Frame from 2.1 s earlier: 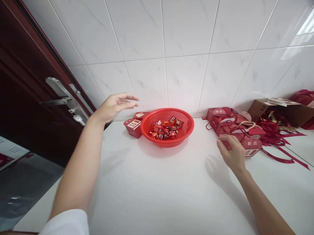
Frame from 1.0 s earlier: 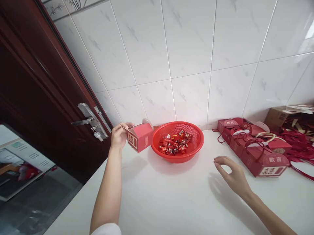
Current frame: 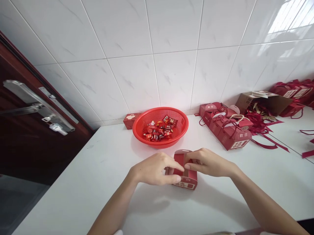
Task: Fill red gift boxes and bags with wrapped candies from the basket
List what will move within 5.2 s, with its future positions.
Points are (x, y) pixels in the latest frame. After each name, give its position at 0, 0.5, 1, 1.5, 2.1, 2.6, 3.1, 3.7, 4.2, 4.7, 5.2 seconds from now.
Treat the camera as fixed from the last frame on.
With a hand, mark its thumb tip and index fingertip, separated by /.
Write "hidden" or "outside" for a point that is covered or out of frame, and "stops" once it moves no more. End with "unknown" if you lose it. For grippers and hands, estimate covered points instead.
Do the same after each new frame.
red gift box: (185, 172) (177, 173) (174, 170) (173, 172) (171, 166) stops
left hand: (180, 177)/(180, 180) (169, 162)/(165, 166) (169, 177)/(169, 158) (172, 169)/(163, 168) (166, 175)/(161, 164) (160, 151)/(158, 149) unknown
right hand: (185, 165)/(186, 170) (193, 162)/(188, 160) (188, 161)/(183, 156) (182, 159)/(178, 151) (185, 169)/(174, 145) (183, 139)/(179, 136) (164, 124)/(165, 125) (166, 124)/(166, 126) (168, 124)/(167, 121) (166, 125)/(167, 124) (167, 119)/(171, 119)

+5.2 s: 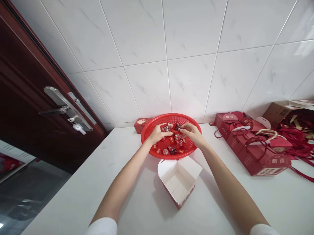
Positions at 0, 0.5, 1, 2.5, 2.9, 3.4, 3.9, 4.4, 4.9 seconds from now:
handful of red wrapped candies: (179, 127) (179, 129) (180, 129) (185, 129) (184, 127) (182, 127) (181, 126) (182, 126) (187, 125)
left hand: (174, 133)/(174, 127) (177, 135)/(174, 132) (175, 131)/(174, 132) (169, 153)/(174, 148) (172, 148)/(169, 146) (176, 130)/(173, 130) (175, 141)/(175, 137) (167, 156)/(171, 152) (169, 144)/(173, 141)
right hand: (178, 129)/(182, 129) (176, 134)/(179, 130) (177, 134)/(180, 130) (179, 133)/(182, 130) (180, 127)/(182, 126) (181, 130)/(182, 126) (179, 129)/(181, 126) (180, 128)/(182, 126) (185, 123)/(186, 122)

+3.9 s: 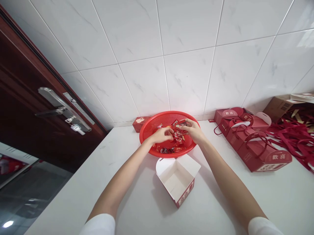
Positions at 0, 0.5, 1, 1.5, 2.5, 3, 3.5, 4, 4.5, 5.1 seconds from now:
handful of red wrapped candies: (180, 124) (181, 124) (186, 123) (188, 123) (187, 123) stops
red and gold wrapped candy: hidden hidden hidden hidden hidden hidden hidden hidden (172, 131) (174, 120)
left hand: (174, 139)/(174, 135) (166, 155)/(170, 150) (168, 142)/(172, 139) (176, 139)/(180, 135) (165, 131)/(172, 129) (160, 139)/(164, 133) (172, 135)/(171, 133) (170, 128)/(171, 128) (170, 135)/(176, 133) (176, 119)/(174, 117)
right hand: (177, 127)/(180, 124) (178, 126)/(180, 124) (183, 120)/(184, 119) (186, 118)/(188, 118) (185, 119)/(188, 118) (185, 119)/(187, 119) stops

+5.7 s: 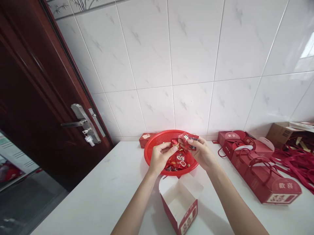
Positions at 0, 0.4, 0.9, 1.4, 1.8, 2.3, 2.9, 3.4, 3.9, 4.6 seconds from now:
red gift box: (180, 205) (180, 205) (180, 205) (180, 205) (180, 205) (180, 205) (180, 205) (180, 205) (180, 212) (181, 220)
handful of red wrapped candies: (188, 140) (187, 148) (184, 160) (184, 152) (180, 208) (180, 208) (180, 208) (180, 208) (180, 208) hidden
red and gold wrapped candy: (175, 144) (171, 148) (164, 149) (163, 151) (166, 154) (180, 164) (186, 175) (177, 216) (177, 216) hidden
left hand: (178, 146)/(179, 145) (173, 150)/(175, 152) (166, 149)/(166, 150) (165, 153)/(164, 152) (167, 155)/(165, 146) (175, 158)/(175, 155) (173, 165)/(173, 165) (169, 192)/(169, 187) (164, 219)/(173, 190) (174, 215)/(177, 194)
right hand: (187, 139)/(185, 138) (184, 150)/(183, 147) (178, 162)/(180, 163) (182, 156)/(181, 155) (178, 168)/(174, 157) (181, 161)/(180, 156) (186, 168)/(188, 172) (191, 177)/(192, 177) (195, 201)/(190, 190) (187, 223)/(182, 209)

